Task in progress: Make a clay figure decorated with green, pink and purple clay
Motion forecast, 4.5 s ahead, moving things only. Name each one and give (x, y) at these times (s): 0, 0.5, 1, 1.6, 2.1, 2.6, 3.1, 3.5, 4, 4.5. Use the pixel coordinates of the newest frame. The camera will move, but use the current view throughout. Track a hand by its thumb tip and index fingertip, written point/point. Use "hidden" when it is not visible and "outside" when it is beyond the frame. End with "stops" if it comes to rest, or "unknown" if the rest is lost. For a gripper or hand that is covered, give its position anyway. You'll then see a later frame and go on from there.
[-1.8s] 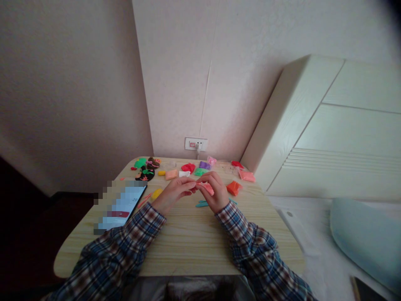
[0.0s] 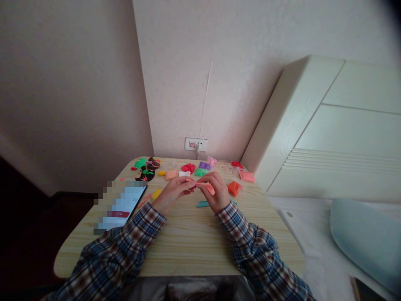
left hand: (197, 182)/(197, 187) (198, 184)/(197, 187) (196, 182)/(197, 184) (198, 182)/(198, 181) (197, 183)/(196, 181) (197, 183)/(197, 182) (197, 182)/(198, 179) (196, 180)/(196, 180) (193, 178)/(194, 176) (196, 183)/(197, 174)

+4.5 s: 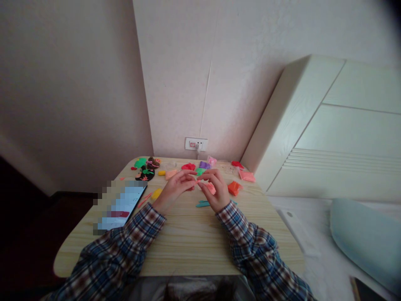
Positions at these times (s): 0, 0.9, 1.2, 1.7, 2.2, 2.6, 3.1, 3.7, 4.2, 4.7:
left hand: (196, 182)/(197, 174) (197, 182)/(196, 177) (197, 182)/(197, 182) (195, 182)/(196, 183) (195, 181)/(194, 182) (194, 180)/(193, 181) (196, 182)/(194, 181) (197, 182)/(195, 183) (195, 181)/(194, 180) (195, 181)/(193, 178)

